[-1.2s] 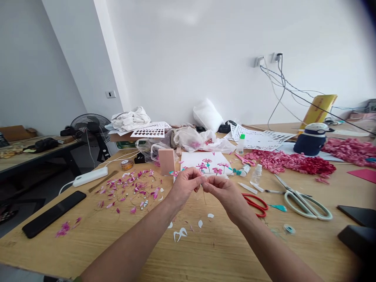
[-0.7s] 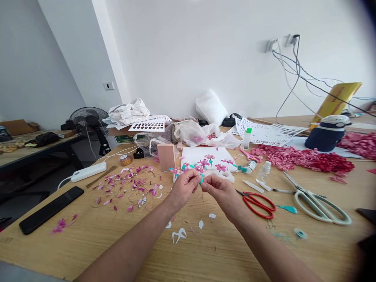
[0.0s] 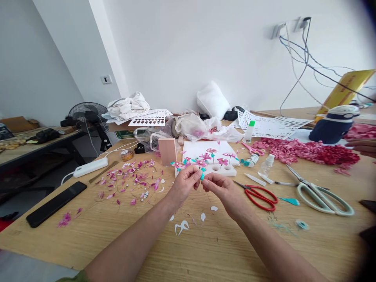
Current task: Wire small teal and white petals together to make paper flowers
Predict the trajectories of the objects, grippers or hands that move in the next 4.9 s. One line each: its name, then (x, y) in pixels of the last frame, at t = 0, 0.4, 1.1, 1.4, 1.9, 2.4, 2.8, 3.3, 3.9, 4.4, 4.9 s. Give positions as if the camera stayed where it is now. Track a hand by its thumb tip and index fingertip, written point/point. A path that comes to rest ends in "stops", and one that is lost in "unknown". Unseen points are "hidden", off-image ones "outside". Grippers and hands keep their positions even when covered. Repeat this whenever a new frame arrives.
teal petal sprig on wire: (203, 175) (202, 172) (203, 172) (188, 165) (208, 180) (241, 195) (253, 192) (255, 204) (248, 163) stops
left hand: (203, 171)/(200, 181) (205, 174)/(201, 185) (202, 168)/(199, 174) (190, 165)/(187, 170) (210, 183)/(208, 189) (232, 225)/(225, 229) (216, 213)/(220, 224) (237, 231)/(231, 238) (225, 183)/(232, 182) (229, 178)/(235, 176) (228, 177)/(234, 178)
right hand: (204, 181)/(205, 188) (203, 182)/(205, 190) (206, 184)/(207, 190) (215, 194)/(217, 201) (205, 197)/(210, 202) (229, 207)/(231, 211) (238, 206)/(240, 209) (239, 220)/(243, 226) (239, 167)/(239, 168) (239, 168)/(237, 169) (238, 170)/(236, 171)

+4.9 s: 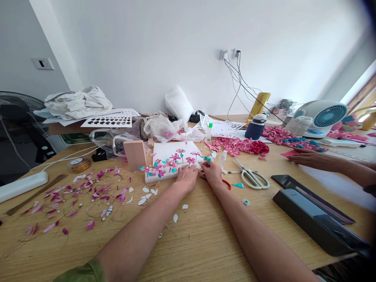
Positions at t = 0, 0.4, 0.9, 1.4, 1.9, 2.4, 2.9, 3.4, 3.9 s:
left hand: (195, 174)/(200, 174) (194, 174)/(200, 173) (193, 175)/(200, 173) (193, 175)/(200, 174) (192, 175)/(198, 173) (195, 173)/(201, 165) stops
right hand: (203, 166)/(201, 167) (201, 165)/(200, 168) (202, 166)/(200, 168) (200, 165)/(200, 167) (208, 165)/(207, 167) (217, 168)/(213, 158) (214, 171)/(208, 156) (214, 170)/(209, 155) (218, 168)/(209, 157)

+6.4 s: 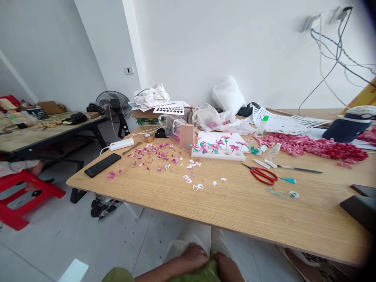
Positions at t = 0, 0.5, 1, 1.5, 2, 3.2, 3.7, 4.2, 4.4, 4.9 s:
small white petal: (223, 179) (223, 179) (223, 179) (222, 179) (216, 156) (216, 162) stops
right hand: (218, 263)/(214, 268) (213, 264)/(213, 270) (239, 225)/(240, 231) (225, 180)/(224, 180) (219, 156)/(220, 156) (218, 162)/(219, 165) stops

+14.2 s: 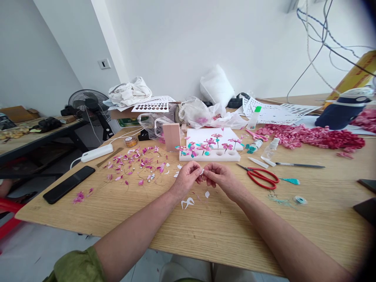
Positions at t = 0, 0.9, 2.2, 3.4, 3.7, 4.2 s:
small white petal: (202, 172) (202, 172) (201, 179) (202, 186) stops
small white petal: (207, 194) (207, 194) (207, 195) (205, 170) stops
left hand: (205, 168)/(202, 172) (202, 168)/(201, 173) (202, 178)/(201, 180) (206, 170)/(204, 172) (208, 171)/(205, 174) (206, 170)/(205, 175)
right hand: (204, 170)/(205, 177) (203, 171)/(204, 177) (212, 194)/(208, 196) (211, 169)/(210, 172) (208, 171)/(209, 173) (206, 172)/(207, 173)

